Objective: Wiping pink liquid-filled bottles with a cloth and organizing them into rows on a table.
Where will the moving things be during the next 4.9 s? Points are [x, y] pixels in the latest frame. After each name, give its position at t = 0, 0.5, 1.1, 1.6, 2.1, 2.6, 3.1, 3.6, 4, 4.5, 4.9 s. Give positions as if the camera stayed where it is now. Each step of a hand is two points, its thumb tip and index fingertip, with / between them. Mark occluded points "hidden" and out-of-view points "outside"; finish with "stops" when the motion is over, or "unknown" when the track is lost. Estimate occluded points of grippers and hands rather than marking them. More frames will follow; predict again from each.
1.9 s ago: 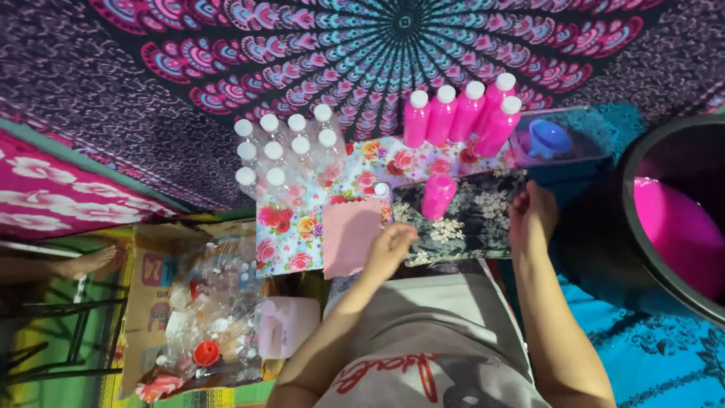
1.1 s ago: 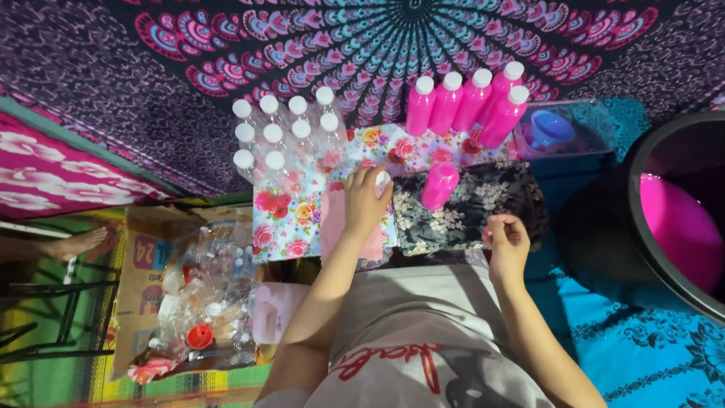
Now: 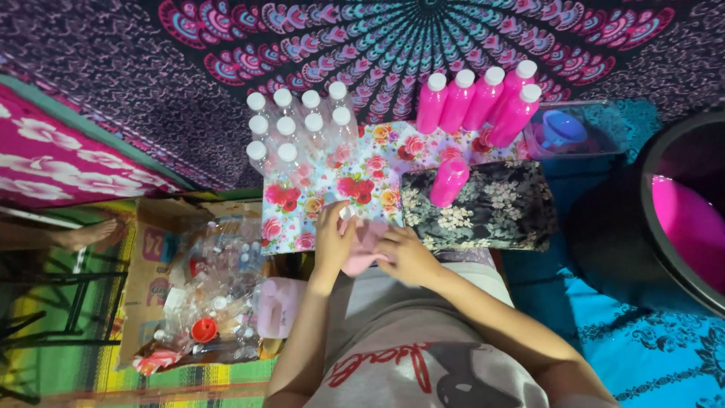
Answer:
white bottle cap: [346, 213] [422, 201] [418, 251] [416, 286] [438, 229] [467, 175] [451, 179] [452, 172] stops
pink and green cloth: [365, 246] [484, 252] [476, 232] [486, 276] [480, 267] [501, 219] [497, 207] [489, 203] stops
left hand: [355, 219]/[348, 202] [427, 208]/[423, 192] [455, 194]/[455, 187] [421, 292]/[426, 276] [443, 240]/[441, 217] [460, 204]/[428, 162] [457, 211]/[435, 179] [458, 210]/[438, 176] stops
right hand: [375, 258]/[377, 255] [499, 219]/[488, 214] [461, 203]/[461, 197] [454, 250]/[449, 244] [451, 238]/[446, 220] [469, 192]/[465, 166] [460, 187]/[439, 178] [448, 183]/[456, 170] [450, 185]/[444, 170] [457, 186]/[449, 168] [454, 184]/[448, 165]

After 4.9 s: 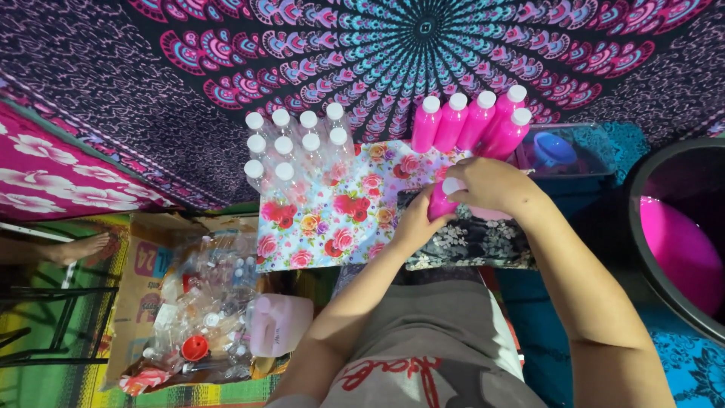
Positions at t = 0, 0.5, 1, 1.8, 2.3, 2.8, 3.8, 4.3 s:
bottle of pink liquid: [441, 202] [440, 201] [438, 203] [444, 193] [445, 198] [442, 197] [434, 224] [429, 214]
white bottle cap: [452, 186] [453, 182] [450, 187] [459, 178] [457, 178] [455, 179] [444, 205] [432, 191]
pink and green cloth: [488, 212] [483, 213] [471, 214] [506, 213] [491, 208] [474, 208] [435, 206] [444, 202]
left hand: [457, 218]/[439, 187] [454, 214]/[439, 181] [455, 218]/[442, 183] [465, 203]/[445, 175] [470, 211]/[450, 178] [457, 203]/[439, 179] [447, 248]/[444, 217] [451, 219]/[439, 193]
right hand: [452, 197]/[446, 179] [448, 193]/[449, 177] [441, 186]/[444, 174] [461, 199]/[457, 158] [453, 191]/[454, 170] [445, 190]/[458, 174] [462, 203]/[432, 182] [450, 205]/[451, 176]

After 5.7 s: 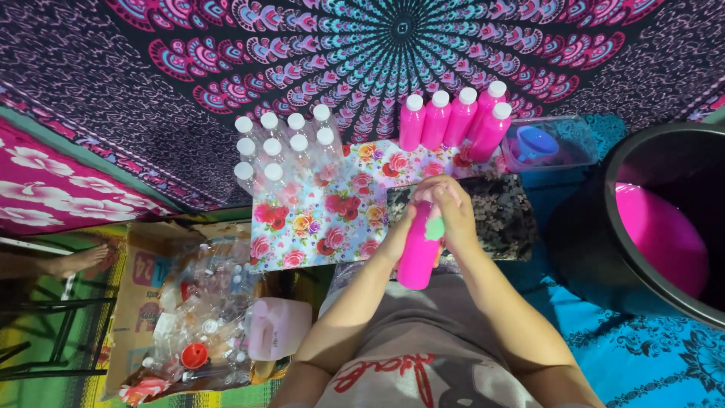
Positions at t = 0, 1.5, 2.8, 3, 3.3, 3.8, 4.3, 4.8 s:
bottle of pink liquid: [420, 246] [419, 222] [434, 223] [443, 235] [423, 208] [422, 233] [399, 211] [401, 203]
white bottle cap: hidden [419, 204] [436, 251] [456, 272] [432, 215] [426, 192] [401, 179] [389, 177]
pink and green cloth: [434, 215] [436, 220] [454, 219] [437, 195] [438, 191] [438, 212] [405, 229] [418, 251]
left hand: [410, 205]/[439, 229] [447, 225]/[419, 199] [460, 240]/[442, 218] [476, 262]/[463, 239] [455, 228]/[426, 191] [420, 202]/[428, 186] [404, 197]/[409, 178] [412, 197]/[382, 175]
right hand: [435, 189]/[417, 187] [437, 191]/[422, 188] [452, 190]/[437, 200] [456, 187]/[427, 194] [462, 188]/[436, 191] [435, 198]/[441, 183] [400, 235]/[402, 199] [442, 217]/[411, 217]

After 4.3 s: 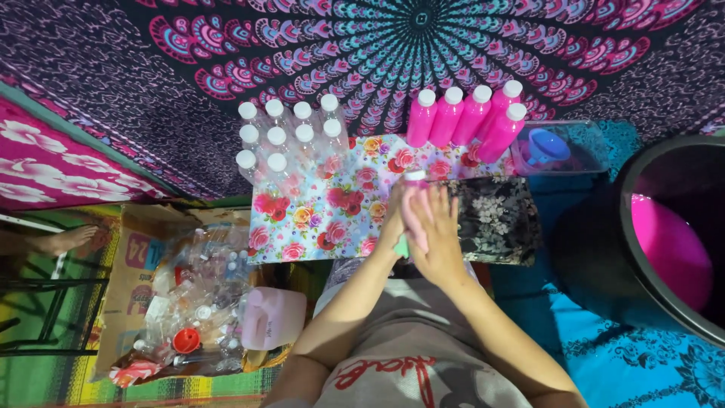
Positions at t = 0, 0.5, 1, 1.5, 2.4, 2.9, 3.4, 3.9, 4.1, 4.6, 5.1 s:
bottle of pink liquid: [412, 210] [413, 201] [427, 195] [391, 134] stops
white bottle cap: [415, 176] [401, 172] [426, 187] [389, 118] [393, 107] stops
pink and green cloth: [412, 227] [423, 249] [441, 228] [478, 239] [461, 231] [463, 234] [487, 218] [432, 223] [423, 239] [432, 227] [420, 223]
bottle of pink liquid: [421, 119] [421, 119] [421, 119] [421, 119] [421, 119] [444, 126] [436, 224] [432, 246] [413, 227] [427, 261] [418, 242]
left hand: [414, 194]/[419, 174] [420, 193]/[391, 170] [443, 204]/[427, 173] [406, 136]/[385, 111] [436, 116]/[434, 92] [441, 127]/[440, 99] [422, 181]/[423, 164] [421, 189]/[432, 183] [398, 182]/[408, 179] [425, 212]/[432, 204] [406, 186]/[413, 190]
right hand: [406, 232]/[412, 196] [450, 216]/[417, 214] [466, 206]/[443, 207] [509, 230]/[465, 225] [472, 231]/[481, 209] [472, 242]/[493, 200] [500, 208]/[511, 205] [461, 223]/[443, 195] [424, 267]/[420, 234] [431, 205]/[432, 177] [426, 228]/[427, 202]

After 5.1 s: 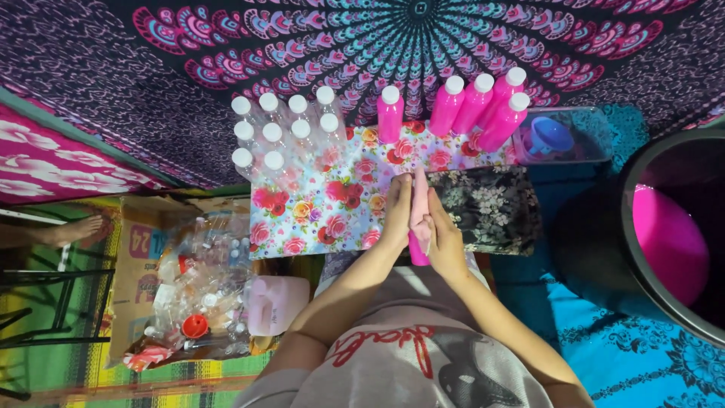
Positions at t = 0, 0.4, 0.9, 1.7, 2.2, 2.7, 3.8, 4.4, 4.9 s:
pink and green cloth: [420, 213] [428, 231] [457, 208] [426, 217] [439, 207] [417, 234] [465, 222] [440, 207] [446, 219]
bottle of pink liquid: [417, 230] [413, 219] [418, 228] [415, 215] [427, 230] [416, 203] [436, 249] [439, 204] [437, 189]
left hand: [407, 176]/[413, 180] [408, 166]/[420, 169] [451, 206]/[448, 183] [424, 172]/[430, 168] [440, 183]/[426, 152] [402, 160]/[386, 143] [457, 244]/[462, 243] [439, 206]/[431, 179] [451, 202]/[424, 170]
right hand: [426, 218]/[428, 191] [423, 235]/[445, 190] [443, 211]/[458, 202] [425, 229]/[418, 215] [448, 196]/[440, 170] [415, 229]/[434, 200] [470, 198]/[468, 207] [457, 192]/[464, 166] [442, 209]/[449, 188]

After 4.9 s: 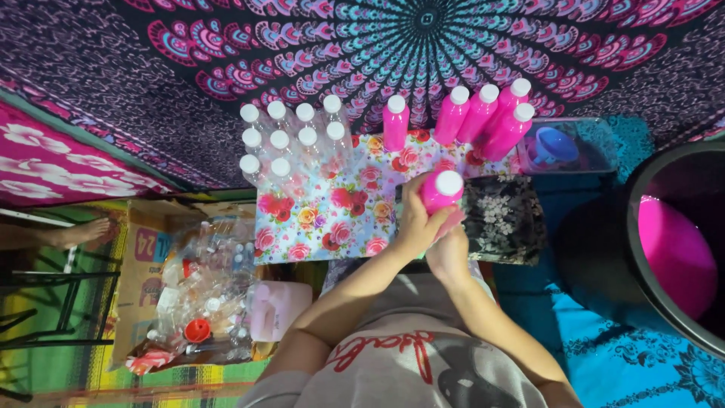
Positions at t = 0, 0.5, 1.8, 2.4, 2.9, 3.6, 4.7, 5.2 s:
pink and green cloth: [450, 224] [447, 219] [471, 237] [477, 233] [488, 230] [506, 227] [459, 237] [441, 238]
bottle of pink liquid: [441, 195] [397, 162] [365, 130] stops
bottle of pink liquid: [451, 117] [451, 117] [451, 117] [451, 117] [459, 114] [435, 211] [440, 274] [435, 203]
left hand: [455, 208]/[428, 176] [417, 167]/[386, 150] [377, 144]/[351, 132] [422, 152]/[406, 138] [468, 125]/[448, 89] [429, 191]/[428, 166] [459, 259]/[457, 234] [439, 196]/[432, 180]
right hand: [445, 215]/[453, 194] [459, 204]/[454, 185] [490, 235]/[489, 214] [499, 228]/[499, 207] [517, 227]/[512, 210] [514, 242]/[501, 231] [477, 214]/[460, 208] [434, 246]/[449, 217]

